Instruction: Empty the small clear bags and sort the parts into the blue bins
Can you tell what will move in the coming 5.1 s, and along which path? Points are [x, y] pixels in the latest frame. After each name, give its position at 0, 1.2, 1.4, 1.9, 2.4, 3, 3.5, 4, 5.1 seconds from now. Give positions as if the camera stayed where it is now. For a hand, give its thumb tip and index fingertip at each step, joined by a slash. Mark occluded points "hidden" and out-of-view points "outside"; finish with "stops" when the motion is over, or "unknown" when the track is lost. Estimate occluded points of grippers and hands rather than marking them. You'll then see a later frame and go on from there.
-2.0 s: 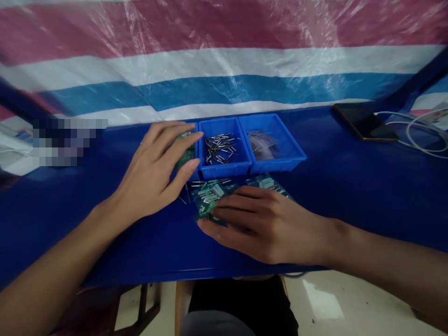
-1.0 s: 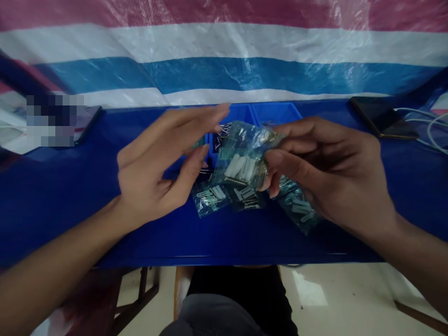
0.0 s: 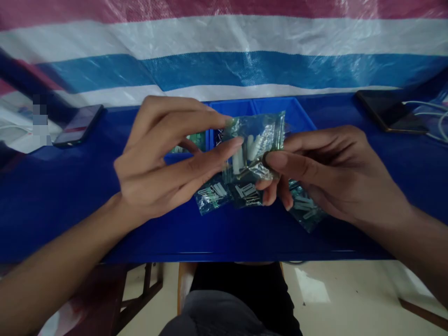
small clear bag of parts: [253, 147] [182, 105] [186, 127] [186, 127] [186, 127] [186, 127] hidden hidden hidden
small clear bag of parts: [248, 193] [259, 159] [261, 155] [249, 168] [257, 152] [252, 187] [254, 175] [253, 165] [256, 158]
left hand: [212, 155]/[235, 152] [178, 143]/[202, 130] [179, 139]/[192, 130] [191, 133]/[193, 111] [221, 168]/[248, 162] [230, 174]/[260, 181] [225, 155]/[246, 123] [238, 161]/[236, 159] [240, 196]/[293, 162]
right hand: [257, 162]/[264, 185] [270, 160]/[235, 167] [281, 150]/[247, 161] [264, 155]/[246, 148] [255, 161]/[250, 168] [252, 164]/[234, 140] [261, 161]/[251, 172] [264, 163]/[255, 114] [256, 180]/[273, 184]

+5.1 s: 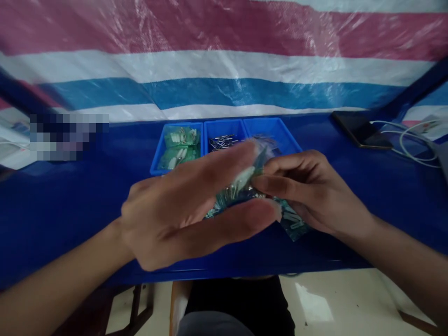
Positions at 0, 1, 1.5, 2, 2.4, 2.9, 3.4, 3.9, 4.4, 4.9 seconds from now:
small clear bag of parts: [249, 175] [180, 138] [180, 138] [180, 138] [180, 138] hidden hidden hidden hidden hidden
small clear bag of parts: [221, 203] [230, 191] [243, 185] [240, 160] [225, 168] [243, 169] [181, 137] [187, 138] stops
small clear bag of parts: [294, 222] [294, 222] [294, 222] [294, 222] [294, 222] [294, 222] [294, 222] [282, 208] [255, 219] [241, 186]
left hand: [235, 211]/[276, 184] [173, 157]/[193, 162] [226, 185]/[241, 191] [213, 169]/[238, 163] [214, 164]/[217, 161] [215, 172]/[232, 168] [175, 131]/[174, 116] [192, 153]/[203, 154] [215, 188]/[237, 193] [221, 185]/[237, 195]
right hand: [248, 197]/[263, 200] [243, 197]/[214, 191] [242, 175]/[235, 171] [246, 178]/[247, 151] [255, 174]/[236, 160] [245, 176]/[232, 137] [262, 178]/[277, 183] [263, 212]/[253, 201] [255, 198]/[242, 204] [248, 186]/[247, 180]

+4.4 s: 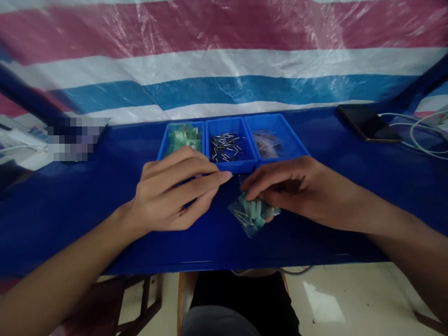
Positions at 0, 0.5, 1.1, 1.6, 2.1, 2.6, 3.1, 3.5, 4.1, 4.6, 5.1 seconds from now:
small clear bag of parts: [251, 213] [234, 181] [219, 197] [244, 177] [241, 173] [240, 172] [230, 172] [247, 185] [182, 143] [182, 138] [183, 144]
small clear bag of parts: [273, 183] [273, 183] [273, 183] [273, 183] [273, 183] [273, 183] [273, 183] [259, 190] [249, 195] [252, 197] [248, 179]
left hand: [214, 185]/[234, 189] [219, 181]/[234, 190] [202, 164]/[219, 166] [211, 180]/[246, 179] [224, 181]/[238, 175] [217, 174]/[225, 177] [233, 175]/[215, 156] unknown
right hand: [253, 194]/[241, 200] [244, 182]/[243, 176] [232, 205]/[222, 208] [250, 166]/[252, 166] [245, 177]/[253, 173] [249, 171]/[240, 154] [243, 200]/[231, 182] [248, 177]/[257, 181] [241, 201]/[236, 178] [247, 200]/[241, 186] [254, 185]/[238, 179]

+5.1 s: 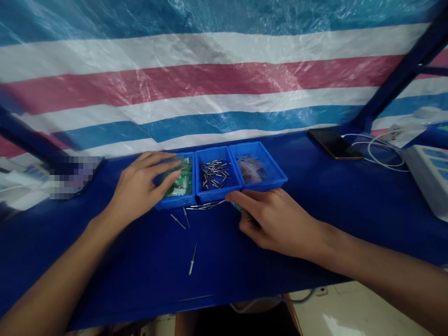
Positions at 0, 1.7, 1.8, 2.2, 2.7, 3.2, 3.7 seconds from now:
small clear bag of parts: [239, 206] [222, 235] [226, 232] [224, 219] [224, 216] [175, 178] [181, 179]
silver blind rivet: [193, 260] [193, 260] [193, 260] [193, 260] [193, 260] [203, 229] [214, 193]
left hand: [182, 172]/[185, 167] [218, 221]/[216, 212] [221, 222]/[218, 219] [217, 207]/[218, 186] unknown
right hand: [244, 212]/[229, 206] [230, 216]/[218, 196] [231, 212]/[219, 193] [241, 202]/[231, 217] [236, 212]/[228, 183] [195, 272]/[192, 266] [219, 199]/[215, 193]

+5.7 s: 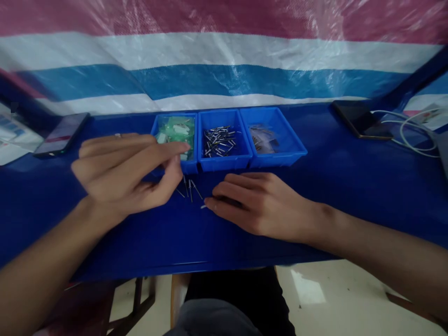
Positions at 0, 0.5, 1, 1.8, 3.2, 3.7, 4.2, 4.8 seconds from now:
silver blind rivet: [205, 206] [217, 190] [229, 116] hidden hidden hidden hidden hidden
silver blind rivet: hidden hidden [223, 191] [214, 196] hidden hidden hidden hidden
silver blind rivet: hidden hidden hidden hidden [206, 184] [217, 174] [214, 156] hidden
left hand: [173, 151]/[185, 147] [176, 153]/[195, 154] [175, 154]/[195, 156] [181, 154]/[199, 157] [180, 148]/[192, 153] [181, 151]/[195, 153] stops
right hand: [216, 203]/[212, 206] [215, 202]/[222, 197] [240, 153]/[237, 117] [226, 193]/[212, 196] [223, 200]/[213, 199] [235, 179]/[217, 188] [232, 149]/[228, 157] [219, 203]/[213, 216]

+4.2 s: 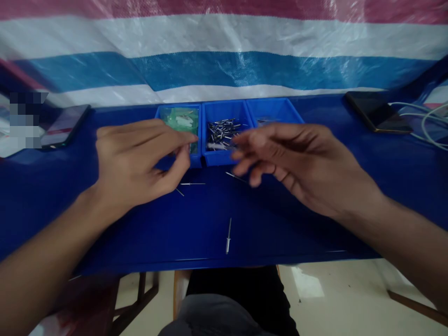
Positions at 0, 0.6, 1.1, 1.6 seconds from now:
silver blind rivet: [228, 237] [215, 213] [234, 174] [228, 184]
left hand: [183, 143]/[197, 147] [184, 145]/[200, 146] [191, 149]/[206, 149] [203, 156]/[219, 161]
right hand: [240, 138]/[235, 147] [224, 198]/[217, 212] [230, 164]/[241, 168] [243, 181]/[229, 182]

